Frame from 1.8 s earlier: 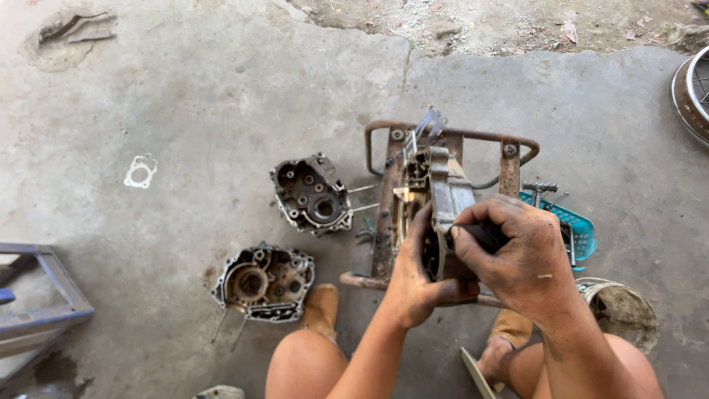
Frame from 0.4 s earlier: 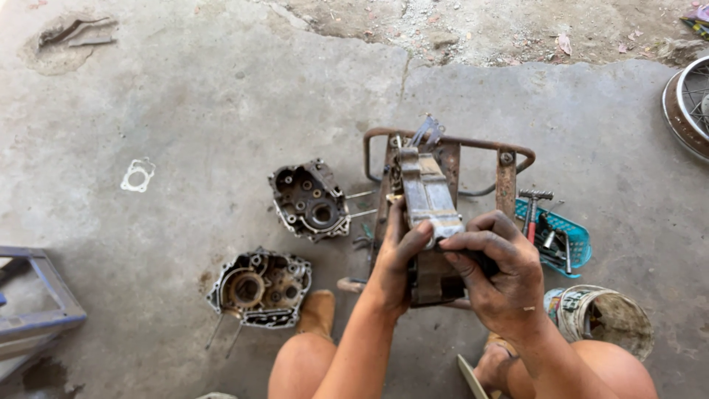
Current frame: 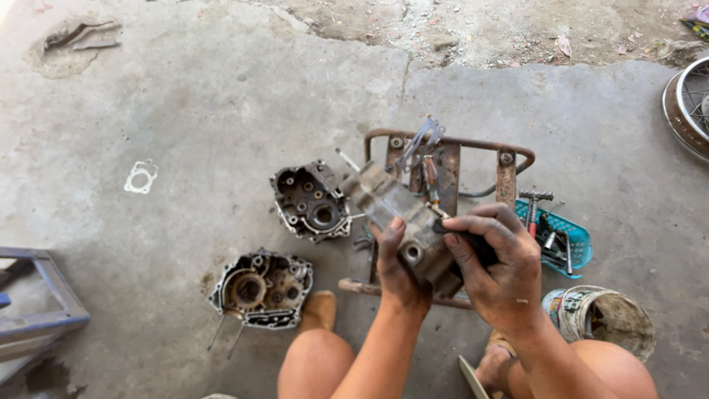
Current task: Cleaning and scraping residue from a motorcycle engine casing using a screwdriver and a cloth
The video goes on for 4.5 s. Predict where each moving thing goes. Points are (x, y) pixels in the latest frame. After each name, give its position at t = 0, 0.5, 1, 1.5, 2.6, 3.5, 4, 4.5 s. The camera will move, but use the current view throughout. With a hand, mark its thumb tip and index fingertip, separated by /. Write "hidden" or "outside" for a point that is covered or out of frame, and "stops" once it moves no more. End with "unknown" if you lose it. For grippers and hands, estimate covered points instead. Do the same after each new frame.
grey metal engine casing half: (403, 227) (405, 227) (408, 229) (403, 226) (398, 223) (394, 223) (388, 220) (397, 226)
black cloth: (472, 248) (481, 253) (492, 260) (496, 263) (477, 234) (464, 271) (459, 270) (480, 242)
left hand: (396, 229)/(407, 208) (392, 225)/(392, 203) (400, 228)/(389, 211) (385, 215)/(399, 197) (377, 221)/(391, 199) (373, 221)/(386, 197) (369, 219)/(384, 196) (378, 221)/(392, 198)
right hand: (448, 239)/(448, 224) (457, 246)/(461, 235) (461, 249)/(467, 243) (454, 271)/(466, 264) (445, 233)/(460, 234) (420, 271)/(430, 258) (411, 276)/(446, 278) (440, 219)/(464, 236)

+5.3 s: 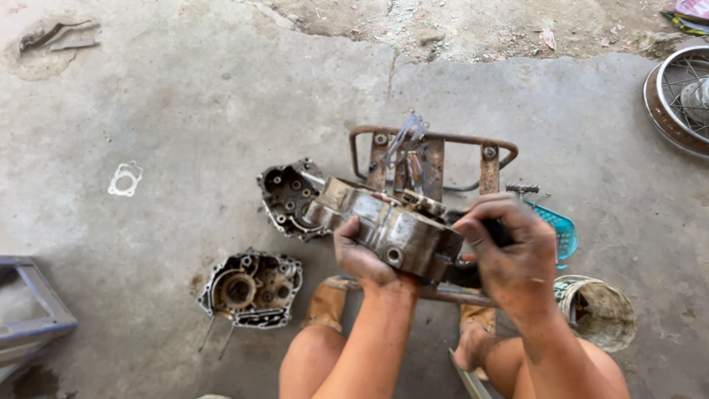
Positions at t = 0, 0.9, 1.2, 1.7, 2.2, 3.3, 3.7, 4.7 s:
grey metal engine casing half: (385, 231) (380, 226) (385, 219) (364, 215) (406, 177) (398, 187) (422, 216) (448, 225)
black cloth: (491, 235) (468, 226) (461, 236) (440, 253) (438, 234) (437, 237) (464, 245) (474, 240)
left hand: (360, 205)/(370, 196) (355, 210)/(369, 193) (366, 205)/(379, 188) (334, 189)/(343, 181) (405, 195)/(422, 195) (404, 209)/(417, 184) (401, 214)/(410, 179) (454, 263)/(453, 219)
right hand: (456, 227)/(467, 221) (437, 202)/(450, 210) (420, 220)/(433, 230) (395, 298)/(409, 211) (417, 226)/(440, 187) (414, 239)/(428, 206) (426, 249)/(458, 210) (450, 246)/(459, 227)

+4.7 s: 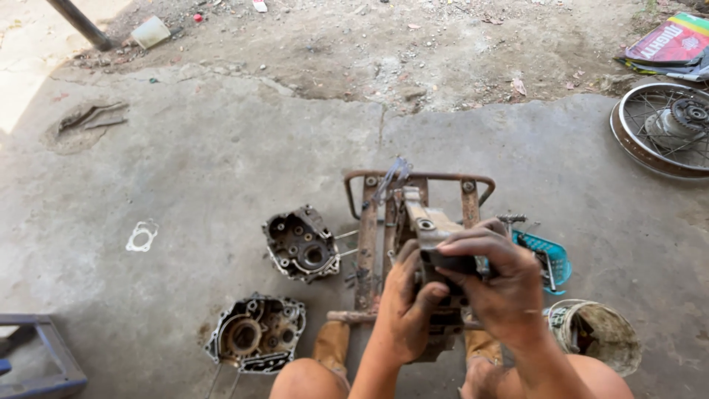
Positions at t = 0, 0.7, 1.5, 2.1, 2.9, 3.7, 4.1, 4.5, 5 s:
grey metal engine casing half: (434, 255) (429, 250) (424, 252) (432, 254) (434, 261) (426, 275) (428, 267) (423, 273) (424, 272)
black cloth: (459, 266) (454, 259) (424, 255) (459, 254) (474, 272) (475, 247) (496, 255) (466, 261) (469, 255)
left hand: (443, 290)/(439, 250) (455, 286)/(446, 264) (419, 269)/(425, 254) (448, 286)/(440, 258) (460, 291)/(453, 272) (471, 303)/(431, 249) (455, 291)/(420, 249) (460, 304)/(430, 254) (461, 298)/(429, 251)
right hand: (438, 275)/(443, 255) (442, 266)/(435, 249) (417, 258)/(411, 242) (456, 251)/(469, 243) (468, 278)/(449, 271) (457, 249)/(470, 246) (504, 245)/(520, 235) (450, 264)/(463, 258) (453, 255)/(472, 253)

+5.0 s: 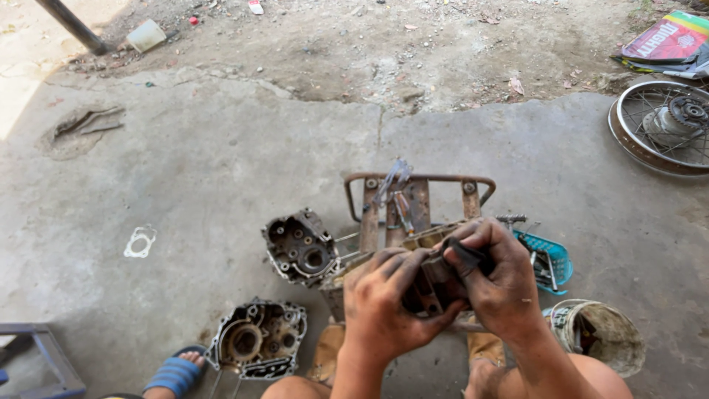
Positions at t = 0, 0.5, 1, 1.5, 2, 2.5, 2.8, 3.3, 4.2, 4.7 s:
grey metal engine casing half: (423, 275) (425, 274) (425, 274) (424, 275) (430, 276) (441, 277) (440, 280) (439, 277) (430, 234) (431, 235)
black cloth: (468, 257) (464, 258) (469, 251) (461, 255) (475, 254) (506, 236) (502, 264) (499, 247) (470, 250) (461, 235)
left hand: (460, 300)/(428, 253) (462, 299)/(428, 254) (465, 297)/(430, 250) (455, 293)/(419, 243) (465, 301)/(432, 255) (469, 315)/(446, 267) (468, 314)/(444, 267) (465, 312)/(435, 263) (453, 271)/(411, 223) (449, 274)/(414, 226)
right hand: (452, 258)/(470, 255) (451, 263)/(465, 254) (457, 256)/(464, 245) (452, 266)/(462, 246) (467, 255)/(485, 248) (503, 226)/(503, 208) (468, 269)/(461, 263) (473, 252)/(474, 255) (463, 244)/(453, 217) (471, 255)/(448, 229)

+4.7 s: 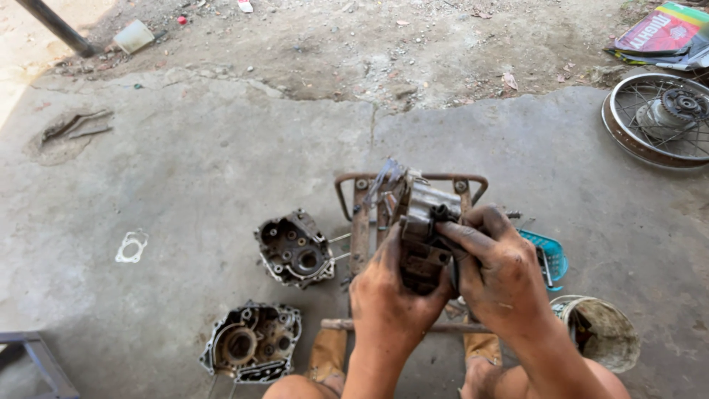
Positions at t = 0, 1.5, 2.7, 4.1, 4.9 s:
grey metal engine casing half: (424, 233) (429, 235) (425, 241) (426, 262) (429, 271)
black cloth: (454, 233) (459, 252) (460, 240) (484, 231) (470, 262)
left hand: (443, 272)/(407, 224) (446, 282)/(410, 228) (443, 284)/(408, 234) (418, 317)/(410, 259) (422, 322)/(419, 263)
right hand: (465, 253)/(442, 227) (445, 248)/(468, 204) (469, 222)/(477, 234) (474, 194)/(470, 186) (451, 264)/(454, 243)

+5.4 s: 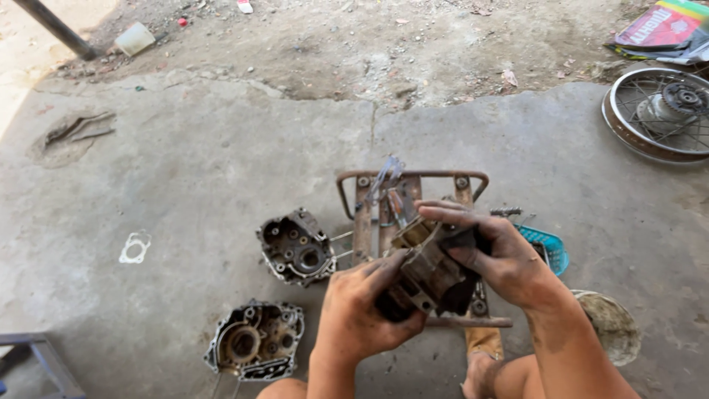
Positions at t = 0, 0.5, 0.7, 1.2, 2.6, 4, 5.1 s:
grey metal engine casing half: (423, 266) (417, 257) (429, 259) (420, 250) (422, 231) stops
black cloth: (460, 257) (455, 259) (460, 233) (491, 239) (466, 253) (447, 250) (431, 253)
left hand: (419, 313)/(408, 254) (415, 306)/(400, 247) (423, 308)/(410, 248) (415, 303)/(401, 242) (442, 276)/(408, 228) (445, 278)/(416, 229) (450, 275)/(424, 265)
right hand: (447, 258)/(425, 217) (441, 258)/(419, 208) (446, 242)/(439, 223) (504, 190)/(495, 180) (449, 264)/(435, 246) (455, 256)/(428, 247) (450, 249)/(423, 228)

